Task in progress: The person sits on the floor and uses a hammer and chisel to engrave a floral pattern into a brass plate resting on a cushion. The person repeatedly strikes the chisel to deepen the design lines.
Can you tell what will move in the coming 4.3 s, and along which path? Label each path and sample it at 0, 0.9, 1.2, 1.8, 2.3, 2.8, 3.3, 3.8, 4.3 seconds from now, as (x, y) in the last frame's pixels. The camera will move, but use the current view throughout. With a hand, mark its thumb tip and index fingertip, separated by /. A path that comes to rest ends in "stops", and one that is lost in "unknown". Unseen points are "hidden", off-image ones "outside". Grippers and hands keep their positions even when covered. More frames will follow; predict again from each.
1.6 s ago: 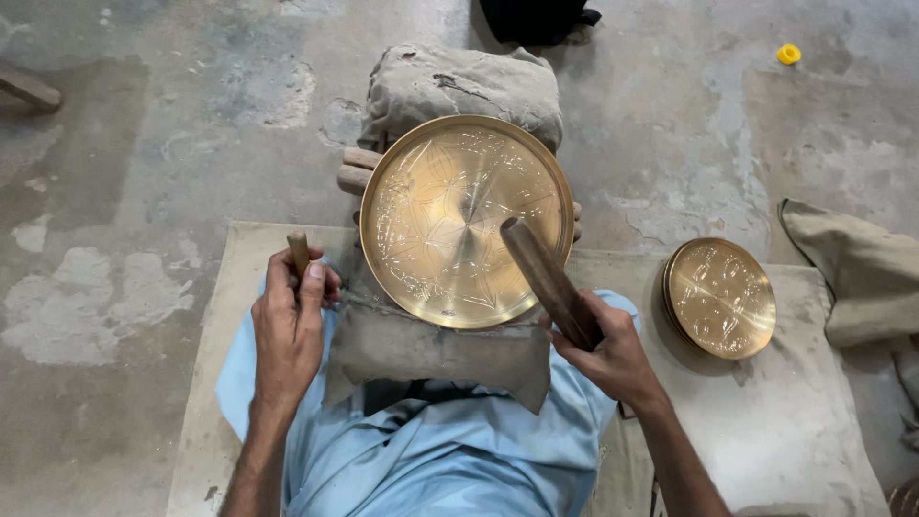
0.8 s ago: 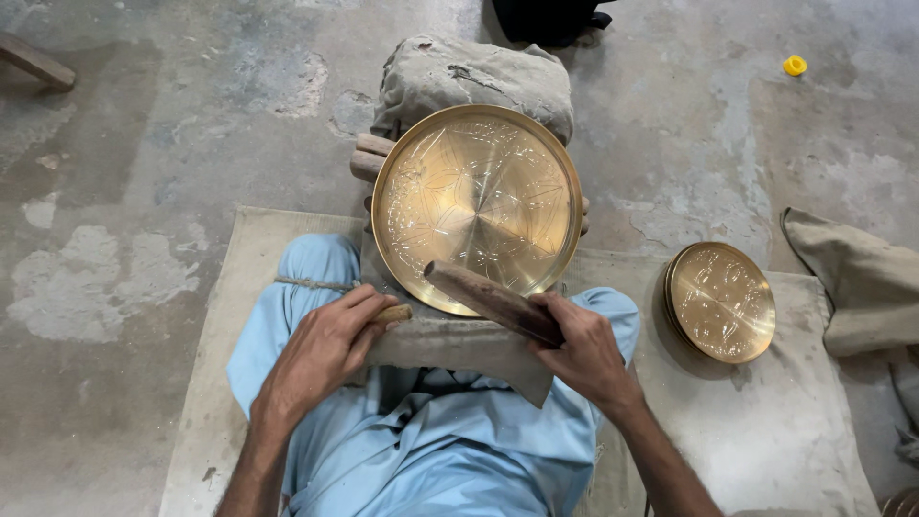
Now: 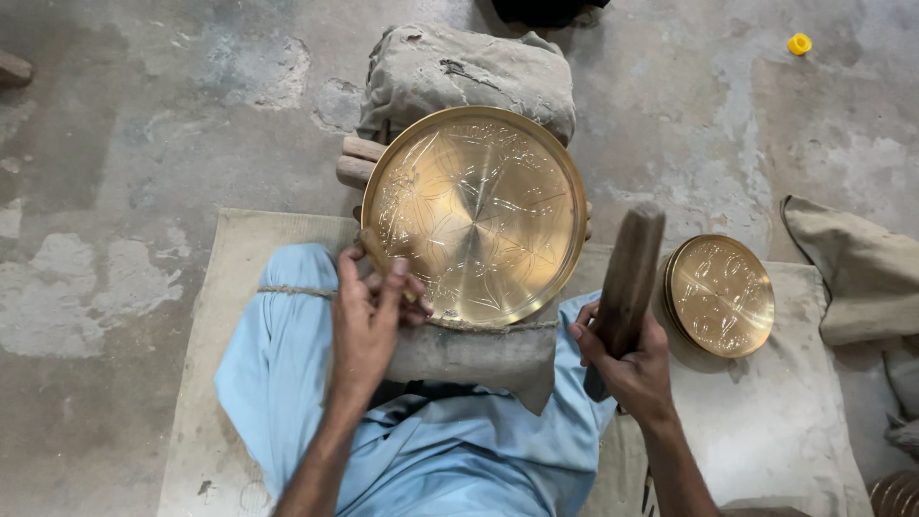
long wooden mallet stick: (626, 294) (538, 227) (557, 207) (541, 196) (533, 202) (525, 210) (544, 211) (554, 230) (599, 252)
small wooden-handled chisel: (388, 267) (427, 276) (427, 279) (425, 282) (425, 285) (422, 290) (420, 291) (425, 288) (503, 276)
left hand: (401, 265)/(385, 248) (450, 288)/(417, 257) (451, 289)/(417, 260) (452, 295)/(422, 273) (452, 297)/(422, 272) (456, 299)/(421, 274) (453, 299)/(422, 280) (452, 291)/(429, 277) (490, 306)/(508, 253)
right hand: (575, 331)/(594, 311) (589, 272)/(566, 203) (569, 230)/(535, 178) (566, 212)/(515, 165) (558, 217)/(509, 175) (558, 222)/(497, 179) (561, 218)/(497, 179) (561, 235)/(515, 198) (613, 310)/(633, 246)

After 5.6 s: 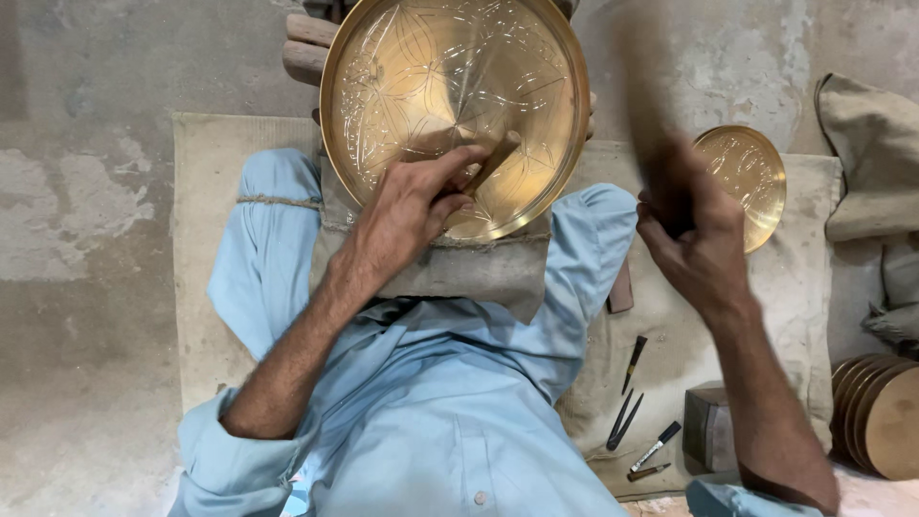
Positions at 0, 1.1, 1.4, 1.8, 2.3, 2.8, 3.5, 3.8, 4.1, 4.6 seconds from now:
long wooden mallet stick: (655, 136) (637, 131) (616, 93) (615, 103) (631, 156) (627, 204) (609, 205) (550, 168) (508, 138) (569, 88)
small wooden-handled chisel: (488, 167) (427, 162) (422, 168) (434, 159) (483, 162) (509, 188) (403, 181) (397, 189) (397, 194) (394, 200)
left hand: (472, 201)/(488, 145) (453, 192)/(416, 148) (453, 193)/(411, 157) (458, 195)/(429, 155) (469, 203)/(475, 141) (479, 216)/(512, 171) (431, 206)/(379, 149) (425, 201)/(397, 180) (422, 205)/(392, 183) (422, 206)/(395, 195)
right hand: (639, 207)/(673, 129) (636, 146)/(593, 88) (624, 113)/(571, 24) (618, 108)/(561, 62) (654, 169)/(633, 103) (647, 233)/(668, 181) (606, 251)/(633, 181) (589, 216)/(567, 141) (544, 154)/(486, 119) (481, 116)/(417, 87)

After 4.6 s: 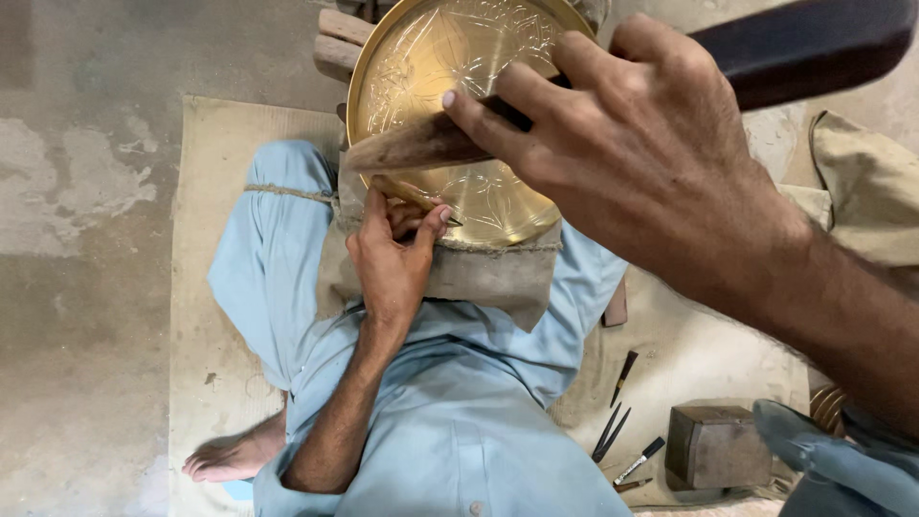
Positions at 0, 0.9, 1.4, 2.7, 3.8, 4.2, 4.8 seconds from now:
long wooden mallet stick: (617, 98) (595, 120) (633, 103) (615, 155) (651, 220) (698, 122) (667, 152)
small wooden-handled chisel: (414, 198) (414, 207) (418, 204) (505, 158) (539, 181) (522, 165) (483, 153)
left hand: (441, 206)/(414, 193) (445, 210)/(417, 194) (447, 213)/(425, 202) (505, 202)/(513, 119) (502, 206)/(532, 161) (494, 201)/(514, 150) (477, 194)/(472, 138)
right hand: (524, 119)/(462, 86) (537, 144)/(467, 107) (535, 143)/(470, 104) (625, 218)/(667, 153) (659, 255)/(666, 190) (664, 205)/(723, 112) (669, 179)/(628, 103)

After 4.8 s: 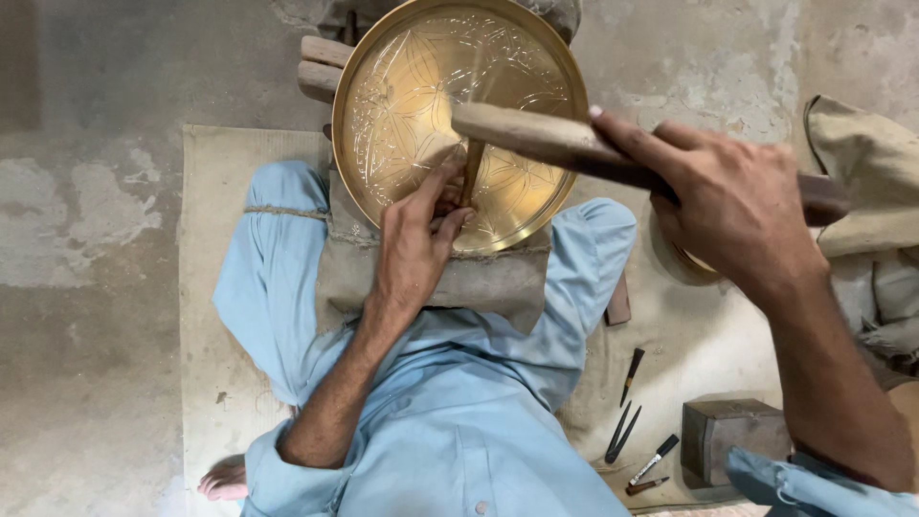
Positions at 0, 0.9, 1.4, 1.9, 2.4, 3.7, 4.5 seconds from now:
long wooden mallet stick: (646, 161) (641, 117) (647, 142) (647, 195) (643, 243) (615, 272) (642, 322)
small wooden-handled chisel: (471, 172) (438, 188) (456, 182) (503, 182) (534, 198) (534, 226) (532, 248)
left hand: (468, 212)/(459, 159) (465, 208)/(430, 183) (467, 210)/(447, 160) (485, 222)/(497, 164) (497, 229)/(527, 182) (503, 239)/(542, 214) (489, 236)/(538, 227)
right hand: (652, 187)/(605, 117) (633, 119)/(549, 87) (641, 158)/(581, 109) (659, 227)/(640, 161) (652, 284)/(661, 218) (625, 310)/(654, 264) (611, 317)/(663, 295)

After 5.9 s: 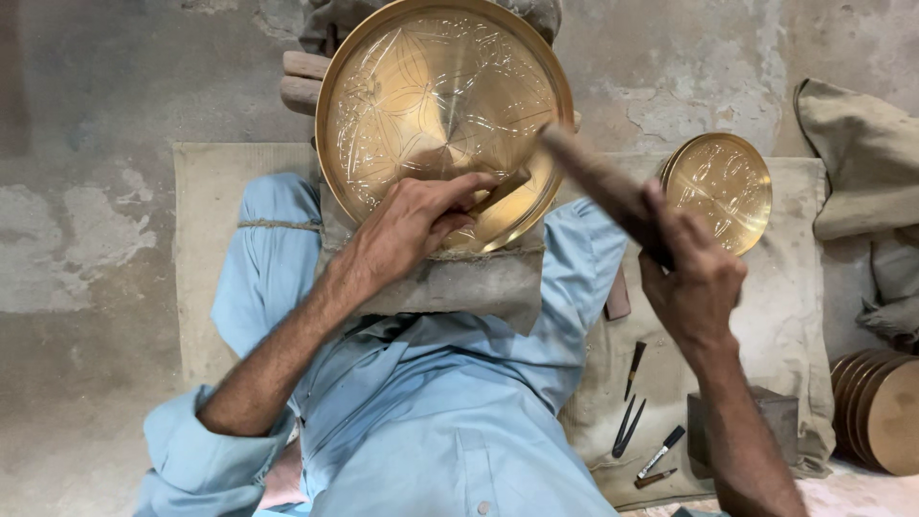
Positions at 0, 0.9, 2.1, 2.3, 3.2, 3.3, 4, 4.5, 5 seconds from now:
long wooden mallet stick: (626, 207) (624, 147) (638, 153) (637, 195) (599, 278) (609, 276) (653, 286) (626, 315) (589, 301)
small wooden-handled chisel: (498, 194) (453, 170) (472, 176) (491, 186) (523, 226) (521, 223) (521, 243) (518, 256) (514, 247)
left hand: (468, 224)/(491, 174) (460, 211)/(443, 160) (466, 217)/(461, 161) (470, 226)/(482, 169) (482, 250)/(524, 216) (482, 250)/(521, 209) (484, 250)/(527, 225) (475, 250)/(519, 237) (469, 237)/(513, 228)
right hand: (650, 247)/(656, 187) (630, 174)/(583, 96) (633, 171)/(603, 111) (647, 222)/(627, 164) (606, 315)/(626, 264) (609, 315)/(637, 262) (618, 306)/(677, 271) (593, 317)/(608, 298) (588, 322)/(613, 283)

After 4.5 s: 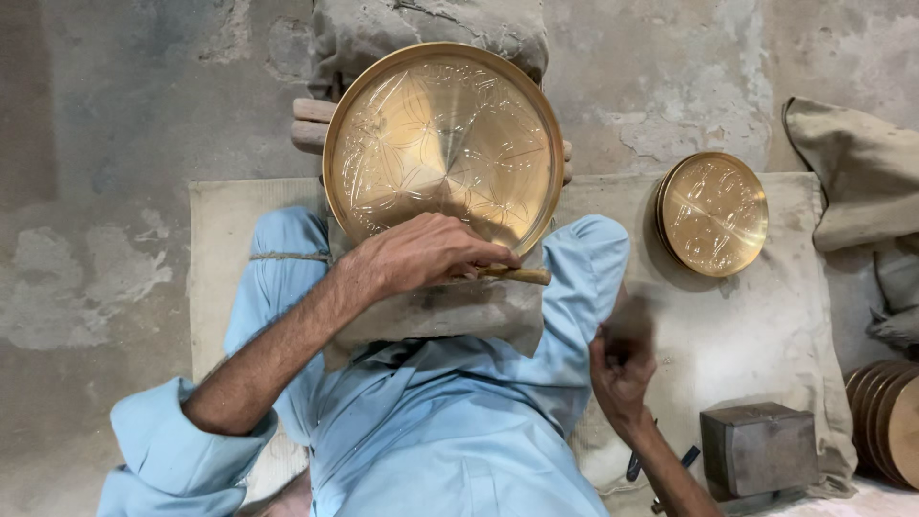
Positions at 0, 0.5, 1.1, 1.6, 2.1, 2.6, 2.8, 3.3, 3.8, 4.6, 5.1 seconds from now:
long wooden mallet stick: (627, 330) (589, 318) (633, 278) (650, 242) (638, 159) (588, 139) (616, 189) (600, 156) (608, 183) (604, 247) (601, 276)
small wooden-handled chisel: (514, 274) (511, 266) (509, 245) (502, 233) (471, 200) (452, 197) (443, 197) (437, 199) (458, 205) (499, 227) (510, 242)
left hand: (473, 270)/(514, 257) (467, 258)/(509, 248) (467, 260)/(509, 227) (472, 252)/(499, 215) (461, 239)/(464, 188) (456, 239)/(443, 186) (456, 236)/(435, 182) (453, 232)/(425, 185) (462, 241)/(448, 187) (472, 256)/(501, 211) (477, 266)/(509, 225)
right hand: (596, 334)/(609, 314) (590, 338)/(611, 299) (608, 306)/(653, 261) (616, 281)/(670, 228) (625, 227)/(660, 146) (620, 193)/(614, 111) (628, 213)/(579, 153) (606, 179)/(556, 120) (620, 206)/(571, 146) (629, 281)/(635, 228) (607, 321)/(628, 268)

